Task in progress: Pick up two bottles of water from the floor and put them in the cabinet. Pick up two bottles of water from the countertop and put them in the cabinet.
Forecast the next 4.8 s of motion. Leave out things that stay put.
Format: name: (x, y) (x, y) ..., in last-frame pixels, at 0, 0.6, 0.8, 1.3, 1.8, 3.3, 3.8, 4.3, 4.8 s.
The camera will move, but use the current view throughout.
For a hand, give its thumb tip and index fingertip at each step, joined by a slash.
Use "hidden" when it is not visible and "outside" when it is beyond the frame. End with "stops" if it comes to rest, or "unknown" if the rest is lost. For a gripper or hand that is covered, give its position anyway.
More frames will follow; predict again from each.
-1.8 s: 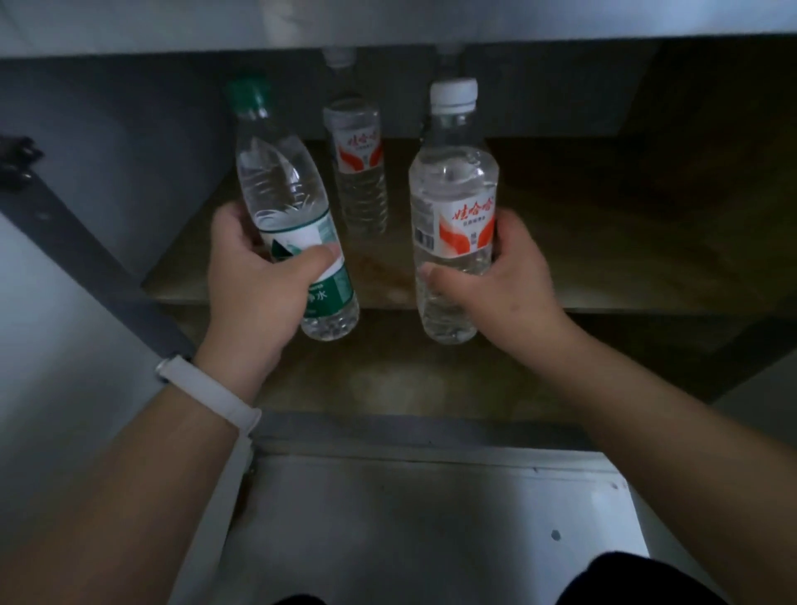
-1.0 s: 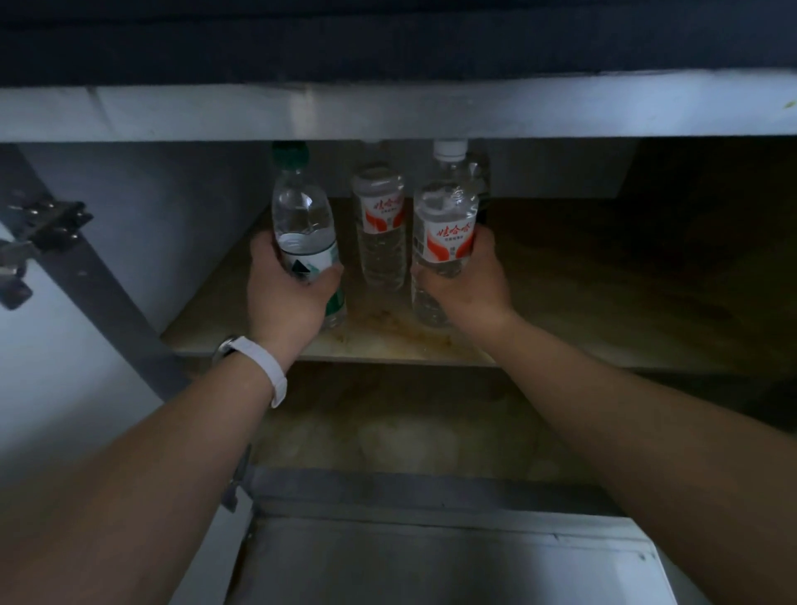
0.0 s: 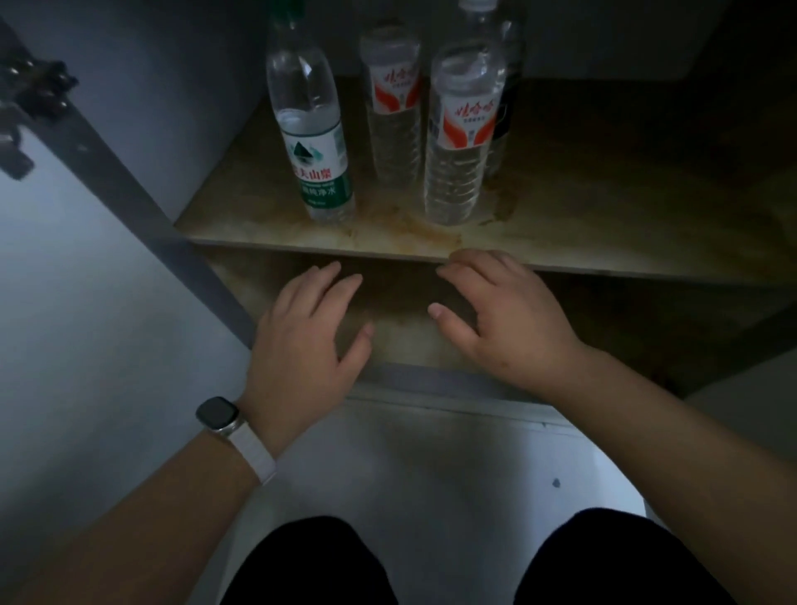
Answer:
left hand: (365, 325)/(352, 279) (208, 247)/(234, 184) unknown

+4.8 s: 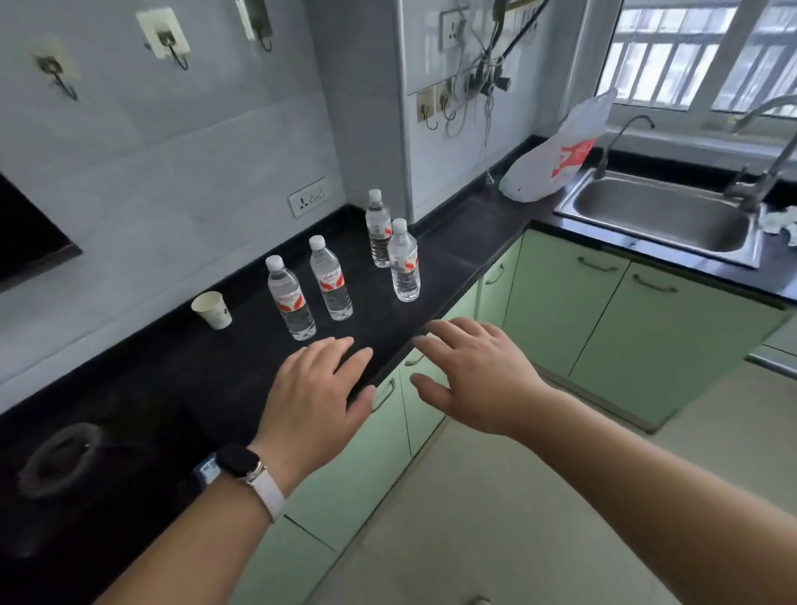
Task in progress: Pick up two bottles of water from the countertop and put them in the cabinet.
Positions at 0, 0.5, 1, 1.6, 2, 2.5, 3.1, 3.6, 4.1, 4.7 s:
red-label water bottle: (291, 299) (291, 299) (291, 299) (289, 299) (289, 303) (295, 343) (300, 578) outside outside hidden
red-label water bottle: (330, 279) (330, 279) (330, 279) (330, 277) (328, 276) (316, 295) (302, 453) outside outside hidden
left hand: (365, 386)/(358, 357) (350, 349)/(340, 332) (295, 318)/(282, 311) (307, 294)/(281, 286) (308, 291)/(280, 291) (314, 326)/(283, 329) (327, 537)/(281, 575) outside unknown
right hand: (417, 375)/(424, 351) (404, 322)/(405, 310) (356, 282)/(358, 267) (324, 284)/(330, 260) (322, 282)/(325, 259) (317, 302)/(309, 276) (320, 473)/(282, 439) outside outside unknown

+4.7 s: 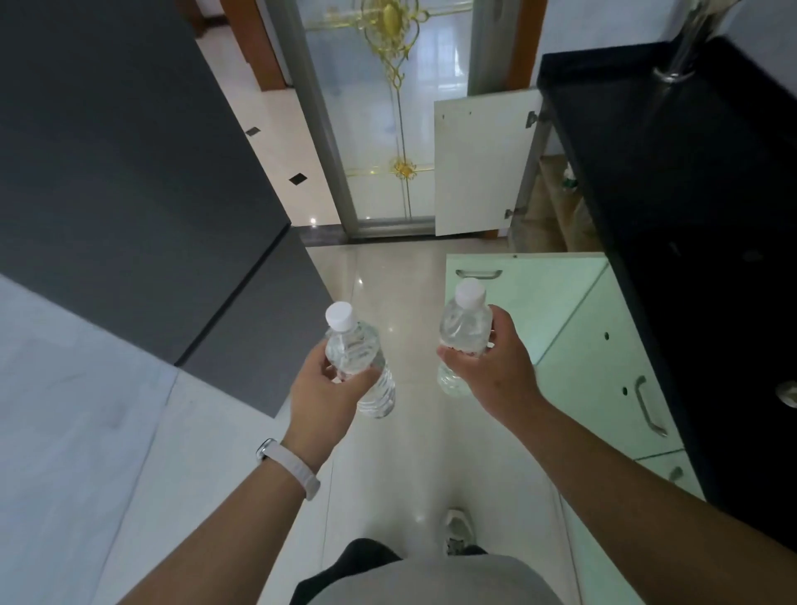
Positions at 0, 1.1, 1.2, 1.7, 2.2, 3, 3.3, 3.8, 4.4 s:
red-label water bottle: (359, 361) (285, 165) (292, 159) (351, 101) (422, 71) (464, 66) (483, 82) (511, 143) (537, 150)
red-label water bottle: (463, 338) (355, 158) (359, 153) (408, 107) (473, 89) (493, 90) (505, 105) (525, 169) (556, 179)
left hand: (377, 368)/(360, 344) (298, 176)/(290, 160) (303, 170)/(295, 155) (360, 112)/(356, 96) (427, 85)/(429, 70) (463, 79)/(471, 68) (479, 97)/(485, 84) (507, 156)/(517, 144) (539, 157)/(544, 145)
right hand: (438, 348)/(469, 314) (337, 165)/(356, 141) (341, 160)/(362, 138) (392, 108)/(412, 98) (459, 90)/(480, 79) (480, 87)/(505, 85) (494, 101)/(517, 100) (515, 163)/(535, 164) (545, 175)/(566, 171)

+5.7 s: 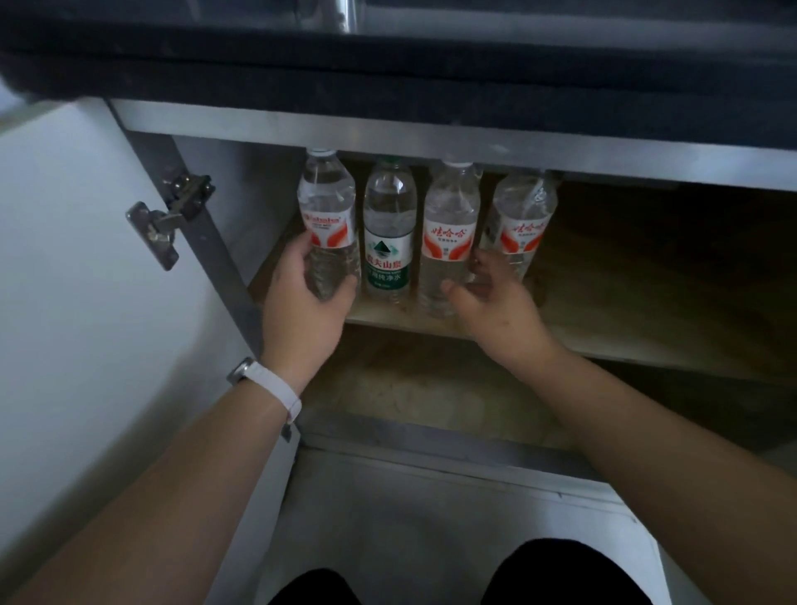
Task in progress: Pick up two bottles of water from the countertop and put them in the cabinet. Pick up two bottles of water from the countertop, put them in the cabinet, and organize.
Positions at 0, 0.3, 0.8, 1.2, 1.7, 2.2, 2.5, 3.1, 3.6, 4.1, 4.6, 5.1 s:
left hand: (356, 274)/(326, 230) (379, 351)/(370, 313) (409, 376)/(403, 338) unknown
right hand: (438, 279)/(455, 252) (449, 329)/(457, 292) (548, 393)/(548, 365) unknown

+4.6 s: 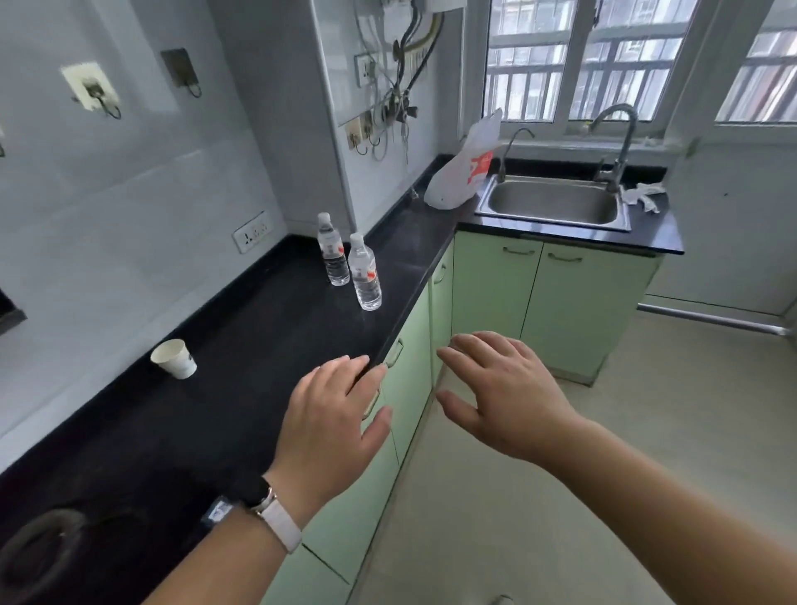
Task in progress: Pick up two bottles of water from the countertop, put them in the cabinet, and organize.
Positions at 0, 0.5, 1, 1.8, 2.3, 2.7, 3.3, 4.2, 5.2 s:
red-label water bottle: (365, 273) (365, 273) (365, 273) (365, 273) (365, 273) (364, 275) (347, 285) (371, 285) (570, 429)
red-label water bottle: (333, 251) (333, 251) (333, 251) (333, 251) (333, 251) (333, 251) (330, 250) (339, 265) (467, 370)
left hand: (383, 408)/(375, 373) (455, 307)/(444, 283) (451, 247)/(441, 235) (386, 229)/(372, 218) (372, 244)/(346, 242) (377, 257)/(349, 260) (357, 268)/(337, 270) (374, 262)/(362, 269) (561, 386)/(573, 412)
right hand: (442, 394)/(447, 358) (505, 294)/(499, 272) (484, 242)/(480, 226) (407, 215)/(398, 209) (379, 217)/(361, 211) (356, 233)/(342, 222) (336, 247)/(323, 239) (351, 260)/(327, 255) (497, 364)/(471, 367)

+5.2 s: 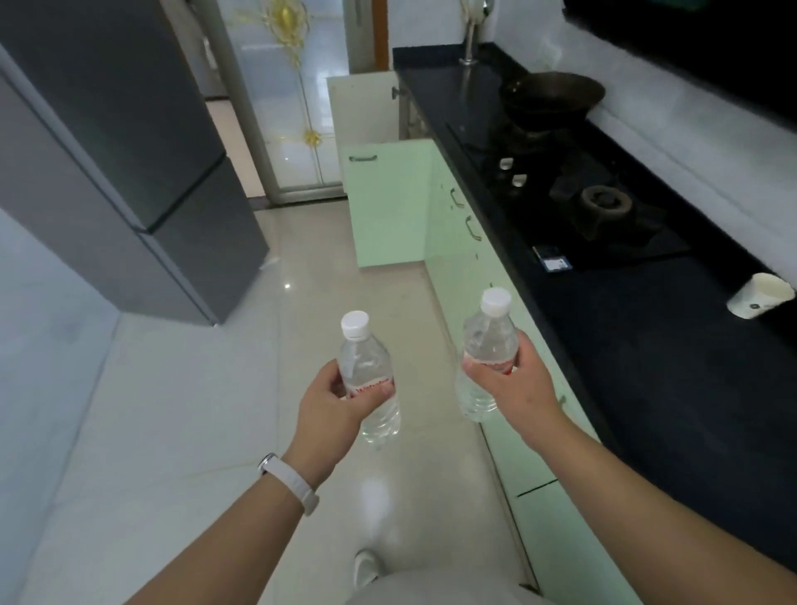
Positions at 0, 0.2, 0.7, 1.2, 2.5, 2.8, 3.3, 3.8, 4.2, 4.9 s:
red-label water bottle: (369, 378) (298, 367) (229, 330) (267, 208) (224, 109) (248, 96) (282, 45) (319, 41) (332, 43) (356, 51)
red-label water bottle: (487, 355) (408, 332) (319, 278) (336, 177) (271, 89) (287, 78) (319, 34) (351, 41) (355, 44) (366, 55)
left hand: (390, 389)/(371, 368) (318, 374)/(301, 357) (247, 331)/(232, 320) (283, 209)/(270, 200) (233, 109)/(227, 105) (256, 97)/(250, 92) (289, 43)/(284, 41) (323, 42)/(324, 42) (333, 43)/(336, 44) (353, 52)/(361, 52)
right hand: (463, 365)/(483, 334) (385, 341)/(402, 312) (301, 290)/(313, 261) (322, 184)/(328, 164) (259, 93)/(270, 85) (275, 81)/(285, 72) (309, 36)/(318, 26) (342, 43)/(351, 33) (345, 40)/(359, 42) (360, 51)/(373, 49)

